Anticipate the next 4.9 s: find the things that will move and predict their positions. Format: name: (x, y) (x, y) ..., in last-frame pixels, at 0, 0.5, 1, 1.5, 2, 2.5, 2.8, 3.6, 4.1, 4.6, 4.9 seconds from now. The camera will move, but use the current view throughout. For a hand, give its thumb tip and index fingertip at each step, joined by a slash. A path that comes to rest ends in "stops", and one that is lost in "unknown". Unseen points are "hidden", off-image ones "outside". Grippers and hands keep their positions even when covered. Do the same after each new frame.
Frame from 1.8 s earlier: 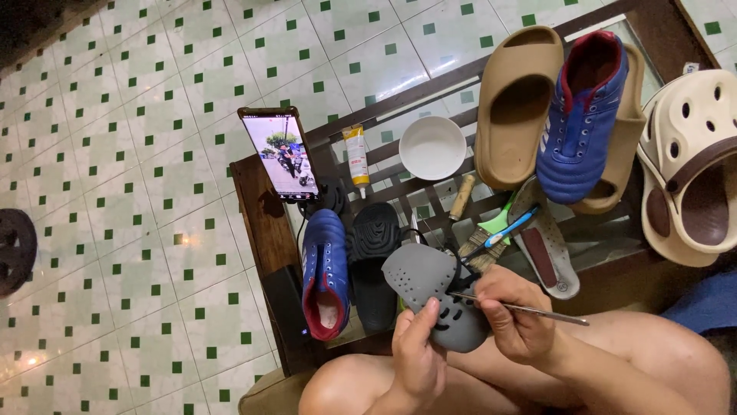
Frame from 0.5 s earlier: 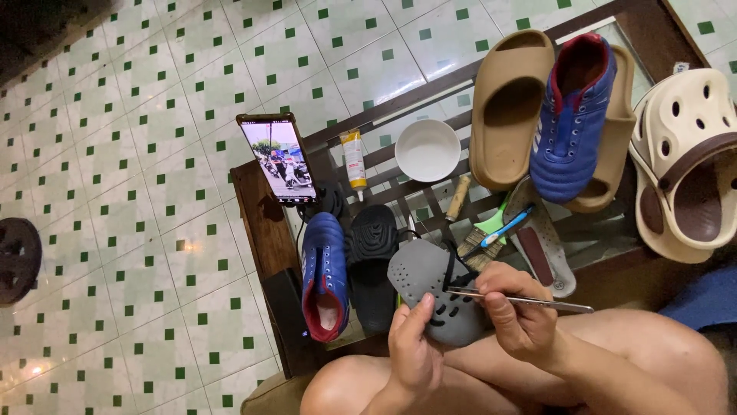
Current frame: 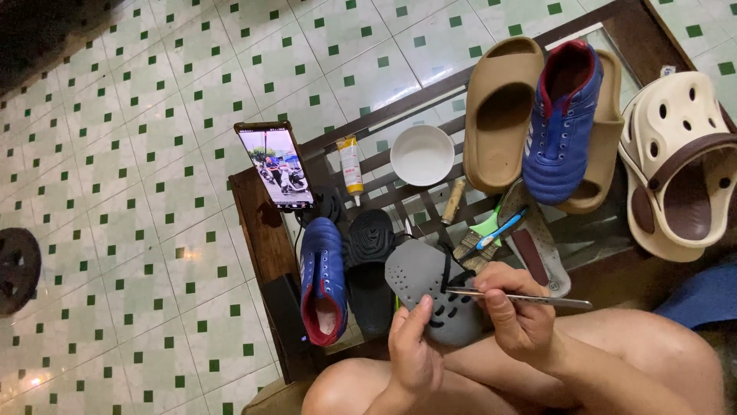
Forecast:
gray perforated clog with black strap: (435, 293) (434, 292) (433, 293) (430, 294) (429, 293) (435, 295) (433, 295) (434, 294) (434, 295) (438, 293) (436, 269)
long metal tweezers: (518, 297) (513, 299) (513, 300) (508, 299) (504, 307) (515, 302) (514, 302) (517, 301) (508, 306) (545, 282) (549, 271)
left hand: (420, 303)/(431, 297) (420, 302)/(431, 293) (421, 302)/(434, 293) (418, 303)/(429, 296) (422, 304)/(434, 298) (424, 302)/(438, 298) (422, 303)/(434, 300) (422, 303)/(435, 300) (423, 303)/(434, 303) (422, 293)/(434, 282) (427, 270)/(436, 251)
right hand: (487, 295)/(481, 289) (480, 297)/(476, 293) (480, 297)/(477, 290) (477, 297)/(475, 292) (466, 304)/(466, 299) (482, 300)/(480, 295) (479, 300)/(477, 295) (482, 299)/(480, 294) (470, 302)/(471, 297) (521, 279)/(515, 277) (533, 266)/(526, 265)

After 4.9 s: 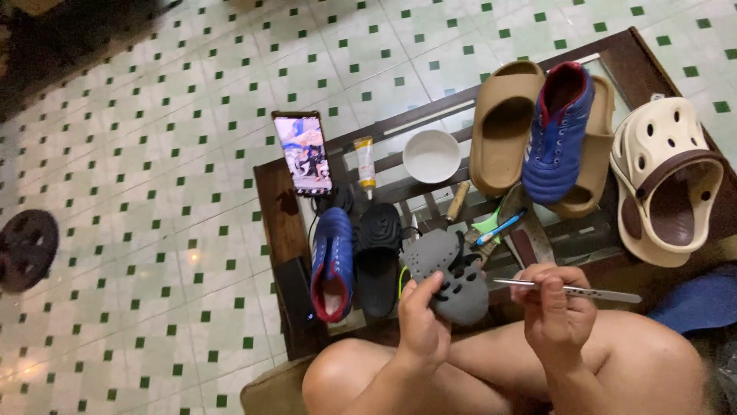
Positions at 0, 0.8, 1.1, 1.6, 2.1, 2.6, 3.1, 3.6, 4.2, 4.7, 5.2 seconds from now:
gray perforated clog with black strap: (447, 277) (449, 275) (446, 264) (447, 242) (433, 250) (432, 279) (433, 285) (432, 289) (440, 295) stops
long metal tweezers: (567, 289) (527, 288) (550, 267) (530, 189) (518, 242) (519, 276) (511, 278) stops
left hand: (437, 277)/(448, 257) (437, 279)/(448, 266) (428, 266)/(432, 255) (430, 247)/(437, 241) (424, 260)/(427, 259) (416, 293)/(425, 286) (426, 301)/(434, 291) (424, 306)/(432, 302) (426, 312)/(434, 302) (428, 314)/(435, 298) (429, 313)/(438, 305)
right hand: (550, 282)/(543, 281) (501, 285)/(495, 275) (528, 259)/(523, 255) (502, 183)/(498, 180) (488, 238)/(479, 233) (490, 277)/(480, 272) (479, 279)/(473, 276) (481, 283)/(477, 277) stops

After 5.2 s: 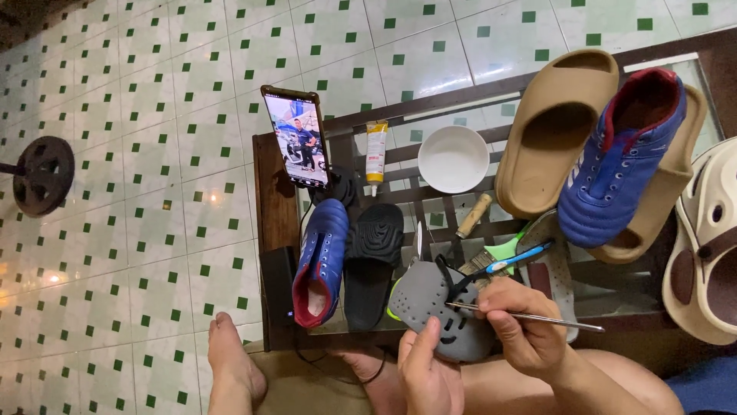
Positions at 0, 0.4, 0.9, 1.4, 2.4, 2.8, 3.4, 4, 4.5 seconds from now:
gray perforated clog with black strap: (441, 310) (438, 311) (439, 310) (440, 311) (441, 312) (430, 299) (463, 262) (477, 260) (475, 262)
long metal tweezers: (525, 316) (524, 314) (526, 314) (527, 320) (526, 313) (527, 279) (556, 263) (562, 259) (556, 264)
left hand: (426, 328)/(437, 320) (420, 327)/(429, 335) (423, 327)/(434, 326) (427, 328)/(437, 328) (427, 329)/(438, 324) (412, 315)/(426, 302) (354, 246)/(359, 229) (363, 191)/(337, 154) (414, 290)/(421, 267)
right hand: (489, 316)/(484, 308) (491, 313)/(484, 308) (491, 312)/(488, 307) (488, 316)/(485, 312) (488, 314)/(486, 312) (509, 284)/(495, 284) (542, 268)/(529, 266) (546, 261)/(534, 262) (535, 266)/(526, 266)

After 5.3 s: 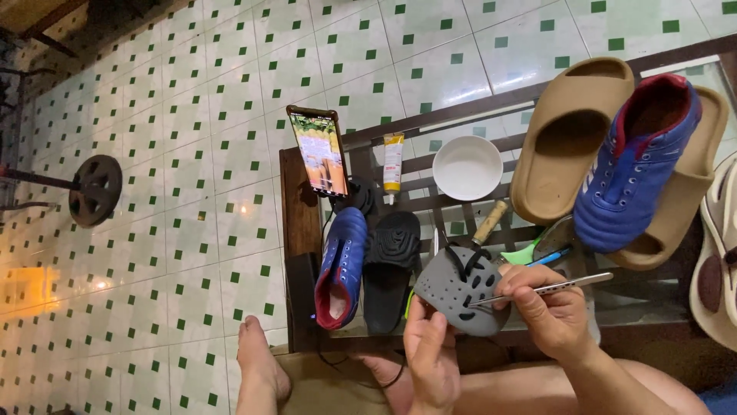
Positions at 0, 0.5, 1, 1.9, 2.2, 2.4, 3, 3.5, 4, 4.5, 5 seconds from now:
gray perforated clog with black strap: (461, 289) (454, 303) (441, 306) (450, 319) (448, 320) (446, 321) (460, 297) (478, 291) (479, 285) (479, 290) (480, 280)
long metal tweezers: (541, 289) (532, 302) (539, 306) (539, 312) (538, 313) (537, 312) (545, 283) (562, 278) (561, 272) stops
left hand: (442, 318)/(441, 278) (441, 320)/(448, 306) (430, 323)/(435, 311) (443, 340)/(444, 338) (442, 341)/(440, 347) (447, 344)/(441, 352) (397, 312)/(409, 287) (358, 191)/(323, 182) (384, 258)/(364, 225) (401, 277)/(392, 251) (363, 220)/(333, 199)
right hand: (517, 294)/(507, 294) (512, 308)/(502, 315) (511, 317)/(502, 314) (503, 315)/(497, 316) (501, 319)/(497, 318) (500, 318)/(499, 321) (521, 288)/(512, 291) (538, 282)/(527, 283) (538, 276)/(529, 276) (538, 277)/(529, 278) (542, 274)/(533, 272)

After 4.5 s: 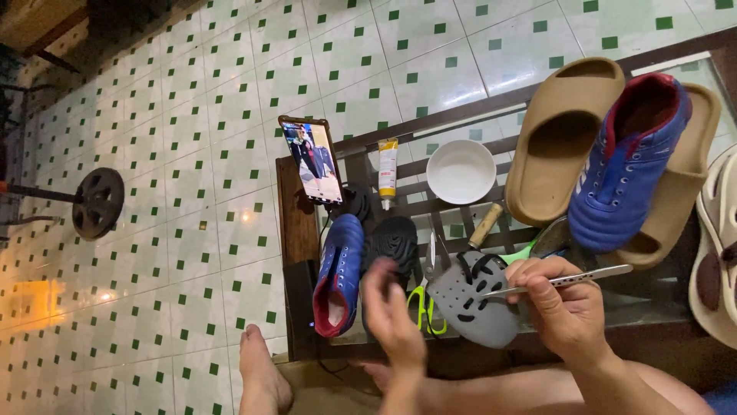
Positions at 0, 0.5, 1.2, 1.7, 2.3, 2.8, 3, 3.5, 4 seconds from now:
gray perforated clog with black strap: (473, 299) (474, 289) (445, 310) (427, 317) (428, 324) stops
long metal tweezers: (557, 281) (560, 278) (526, 307) (545, 319) (537, 326) (524, 329) (520, 329) (517, 327) (514, 334)
left hand: (396, 287)/(386, 260) (356, 230)/(326, 209) (430, 326)/(442, 295) (421, 327)/(432, 295) (421, 335)/(427, 305) (422, 339)/(425, 332) (423, 340)/(430, 326) (426, 341)/(431, 331) (428, 342)/(436, 330)
right hand: (531, 285)/(523, 285) (536, 282)/(527, 280) (499, 317)/(491, 321) (517, 328)/(504, 326) (504, 332)/(496, 323) (491, 334)/(484, 326) (487, 335)/(480, 326) (481, 332)/(475, 326) (477, 336)/(474, 335)

